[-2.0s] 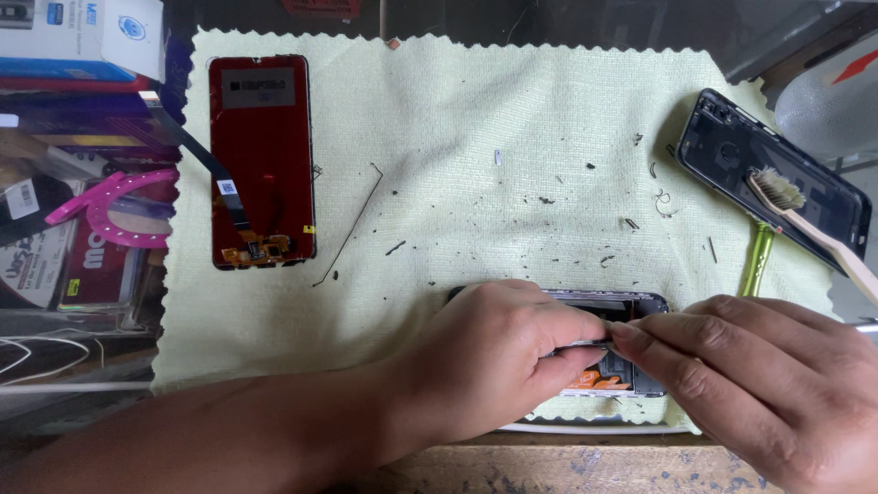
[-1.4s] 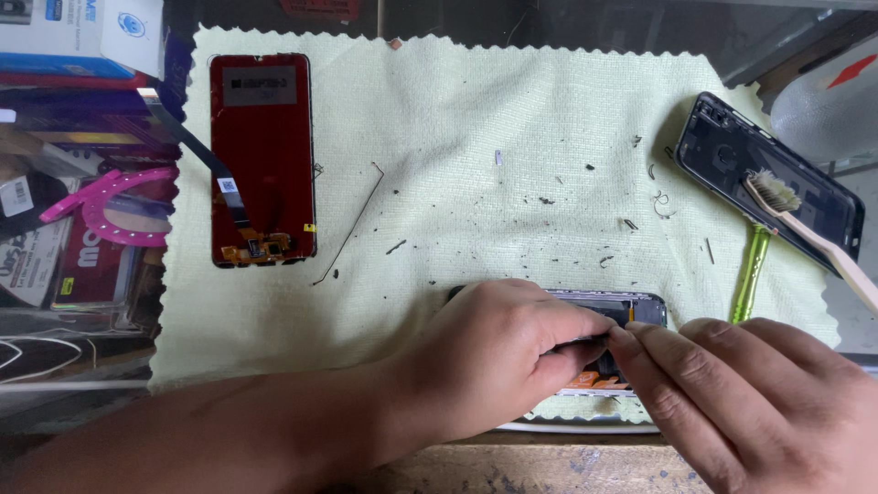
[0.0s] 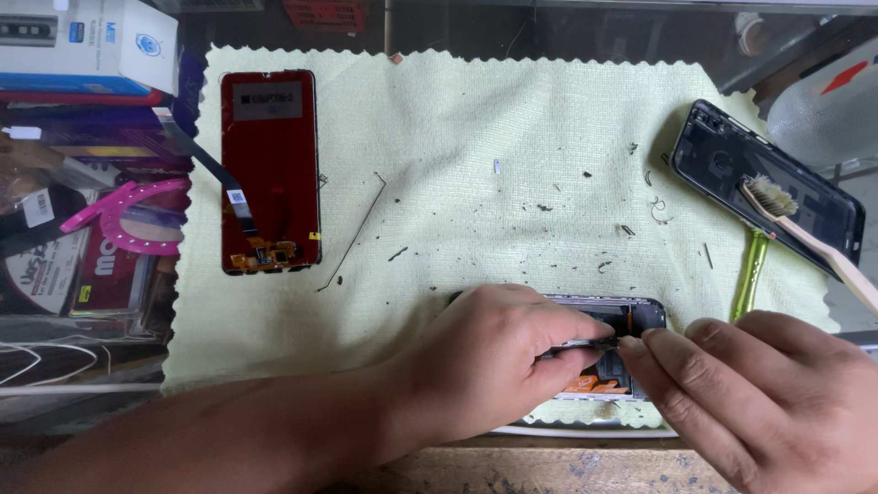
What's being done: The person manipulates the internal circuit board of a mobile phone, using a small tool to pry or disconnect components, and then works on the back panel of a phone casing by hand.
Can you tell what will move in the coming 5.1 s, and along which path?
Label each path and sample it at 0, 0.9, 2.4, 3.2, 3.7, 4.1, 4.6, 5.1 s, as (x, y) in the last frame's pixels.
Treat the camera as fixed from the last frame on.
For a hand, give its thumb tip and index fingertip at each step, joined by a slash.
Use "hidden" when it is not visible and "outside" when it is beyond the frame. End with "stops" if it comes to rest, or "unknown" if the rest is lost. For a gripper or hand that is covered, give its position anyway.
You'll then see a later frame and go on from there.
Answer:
teal phone circuit board: (582, 346) (578, 343) (570, 309) (567, 311) (571, 322) (579, 318) (586, 325) (590, 331)
silver utility knife: hidden hidden hidden hidden hidden hidden (660, 361) (696, 360)
small metal bracket: hidden (682, 316) (677, 249) stops
left hand: (587, 359)/(603, 336) (597, 358)/(604, 328) (569, 323)/(611, 271) (552, 337)/(602, 275) (567, 353)/(603, 267) (578, 349)/(597, 271) (584, 344)/(596, 323) (595, 355)/(581, 361)
right hand: (675, 395)/(629, 341) (724, 352)/(691, 319) (748, 239)/(702, 203) (711, 282)/(699, 256) (645, 344)/(626, 290) (636, 337)/(631, 313) (632, 384)/(628, 342) (634, 348)/(626, 280)

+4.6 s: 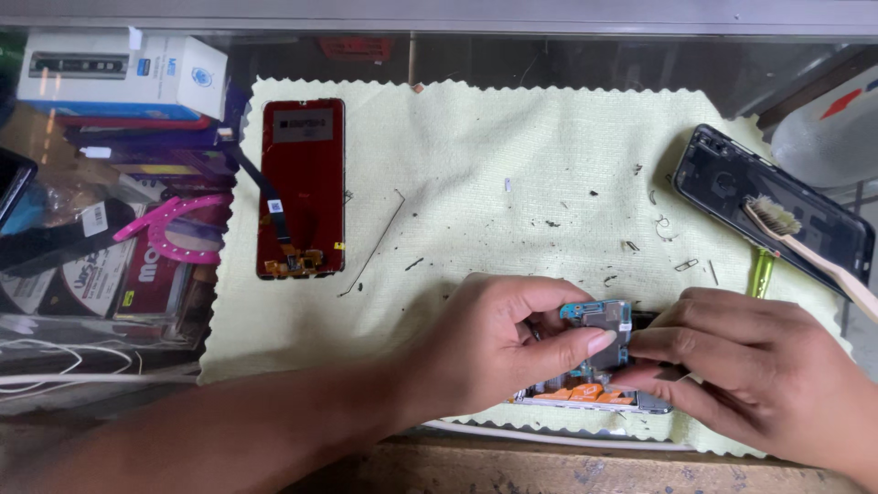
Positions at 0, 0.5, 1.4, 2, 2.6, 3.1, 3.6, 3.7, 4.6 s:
teal phone circuit board: (598, 333) (601, 339) (598, 332) (583, 313) (598, 327) (590, 334) (603, 338) (604, 336) (604, 322)
silver utility knife: (672, 372) (705, 370) (697, 336) (689, 335) (771, 354) (780, 362) (771, 357) (774, 345) (781, 359)
left hand: (595, 350)/(608, 332) (606, 361)/(592, 368) (595, 321)/(606, 324) (591, 342)/(608, 294) (572, 339)/(574, 334) (553, 359)/(522, 373) (573, 345)/(580, 330) (585, 343)/(577, 333) (568, 362)/(593, 281)
right hand: (644, 395)/(640, 352) (645, 358)/(637, 290) (640, 335)/(654, 299) (642, 342)/(637, 293) (661, 395)/(650, 373) (664, 386)/(654, 373) (665, 386)/(653, 373) (659, 369)/(652, 370) (679, 384)/(661, 368)

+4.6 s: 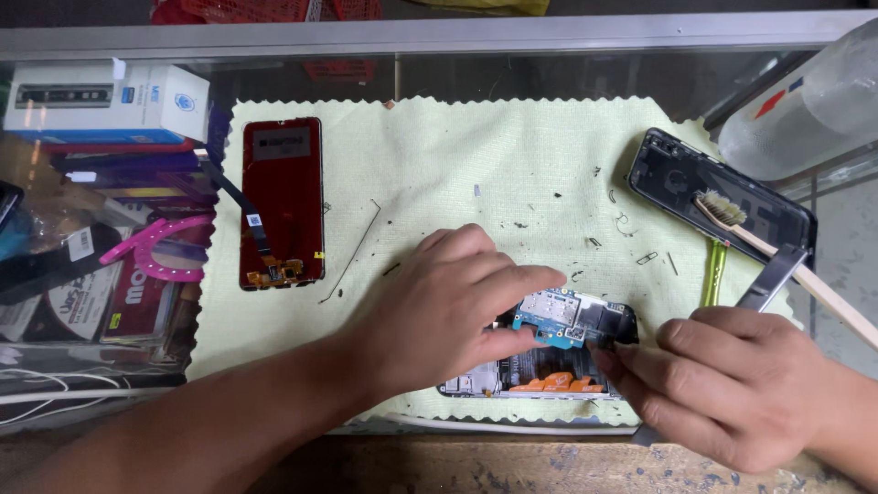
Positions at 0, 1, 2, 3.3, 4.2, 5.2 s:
teal phone circuit board: (565, 317) (566, 335) (565, 344) stops
silver utility knife: (724, 340) (672, 295) (695, 277) stops
left hand: (535, 358)/(553, 278) (540, 365)/(575, 304) stops
right hand: (638, 371)/(619, 357) (646, 320)/(604, 278) (606, 340)/(572, 324) (610, 347)/(569, 327) stops

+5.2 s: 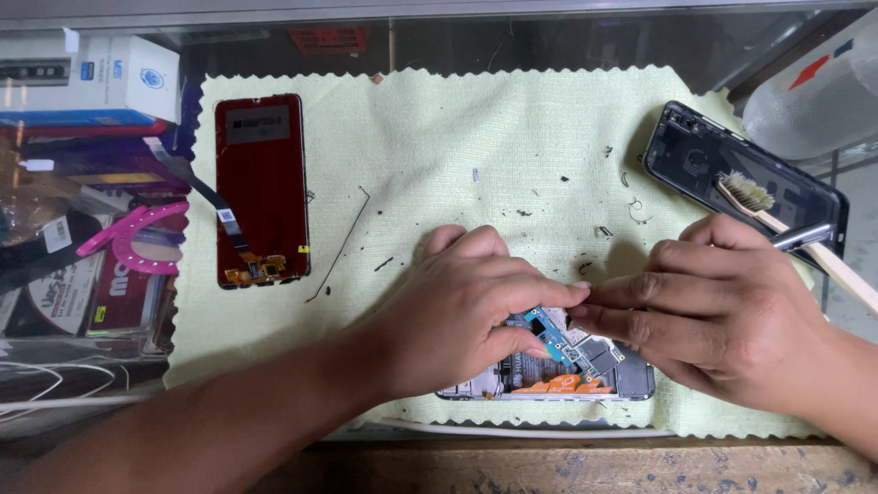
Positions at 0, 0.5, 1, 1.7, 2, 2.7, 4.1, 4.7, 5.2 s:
teal phone circuit board: (572, 343) (572, 344) (573, 342) (573, 341) (574, 342) (572, 340) (566, 327) (565, 318) (586, 311)
silver utility knife: (719, 269) (717, 271) (717, 273) (725, 280) (727, 278) (727, 271) (646, 306) (647, 341) (674, 317)
left hand: (542, 363)/(580, 301) (541, 363)/(579, 301) (539, 361)/(576, 300) (541, 360)/(579, 301) (541, 360)/(578, 298) (541, 362)/(582, 299) (546, 364)/(584, 304) (565, 350)/(578, 308) (546, 336)/(556, 344)
right hand: (625, 341)/(579, 322) (617, 342)/(573, 322) (617, 342)/(572, 318) (626, 335)/(596, 309) (634, 340)/(595, 318) (636, 335)/(595, 314) (615, 358)/(614, 283) (623, 341)/(607, 317) (636, 323)/(606, 271)

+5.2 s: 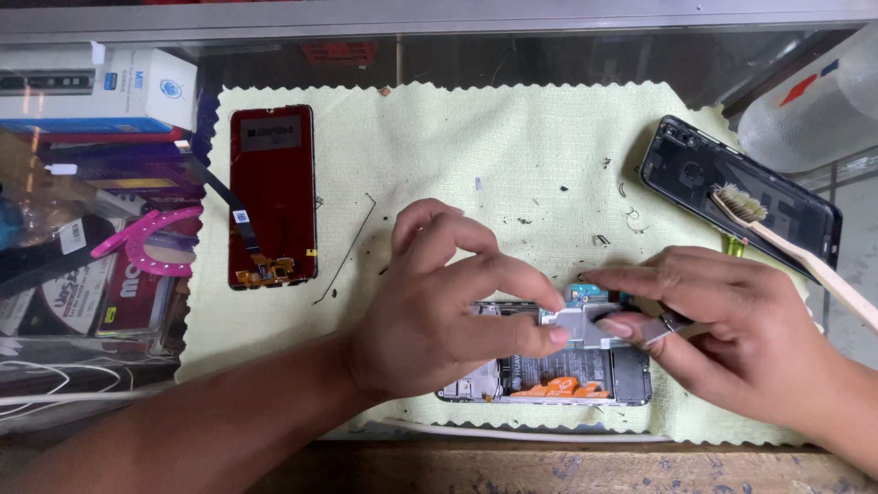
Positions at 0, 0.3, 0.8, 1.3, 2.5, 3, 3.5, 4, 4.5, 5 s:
teal phone circuit board: (583, 318) (578, 302) (567, 312) (541, 258) (528, 258) (503, 243) (466, 260) (385, 318) stops
black phone back cover with cartoon sticker: (741, 193) (741, 193) (741, 193) (741, 193) (742, 196) (775, 185) (854, 168) (592, 324) (586, 365) (589, 368)
silver utility knife: (668, 325) (693, 317) (680, 306) (816, 128) (763, 387) (763, 387) (763, 387) (763, 387) (763, 387) (780, 359)
left hand: (544, 342)/(553, 349) (535, 304)/(538, 277) (544, 337)/(550, 301) (523, 270)/(508, 250) (512, 277)/(501, 257) (489, 242)/(503, 218) (455, 258)/(446, 247) (385, 317)/(387, 306) (553, 371)/(551, 340) (541, 377)/(544, 359)
right hand: (632, 332)/(603, 281) (628, 316)/(623, 292) (623, 339)/(617, 263) (795, 158)/(792, 130) (728, 236)/(733, 227) (771, 208)/(789, 195) (804, 214)/(796, 196) (629, 273)/(612, 261) (720, 315)/(699, 291) (727, 355)/(737, 327)

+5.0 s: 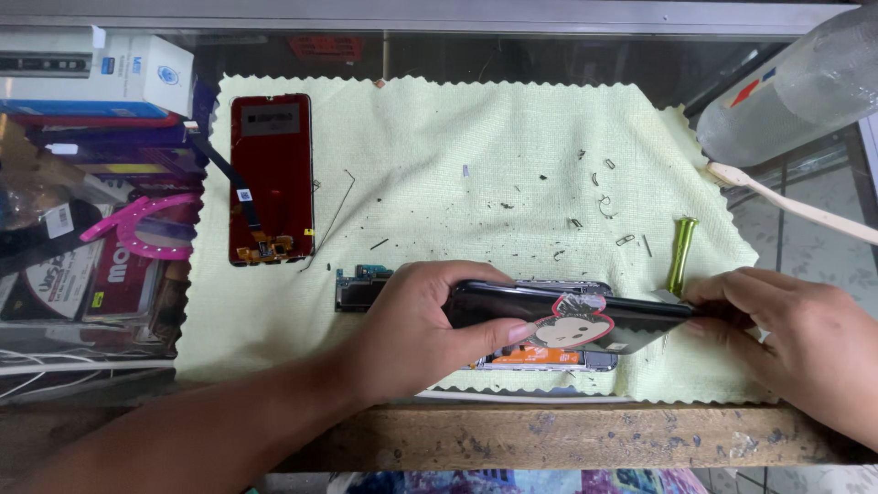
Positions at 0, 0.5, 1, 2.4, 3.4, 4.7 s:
black phone back cover with cartoon sticker: (569, 316) (555, 323) (554, 345) (558, 338) (568, 332) (559, 331)
silver utility knife: (741, 332) (737, 310) (677, 270) (687, 275) (709, 261) (698, 285)
left hand: (525, 338)/(527, 324) (535, 345)/(558, 309) (535, 365)/(548, 339) (534, 359)/(546, 331) (532, 354)/(547, 328) (538, 353)/(546, 330)
right hand: (695, 329)/(704, 304) (681, 330)/(647, 313) (614, 335)/(563, 325) (599, 340)/(563, 308) (629, 307)/(593, 290) (584, 355)/(585, 311)

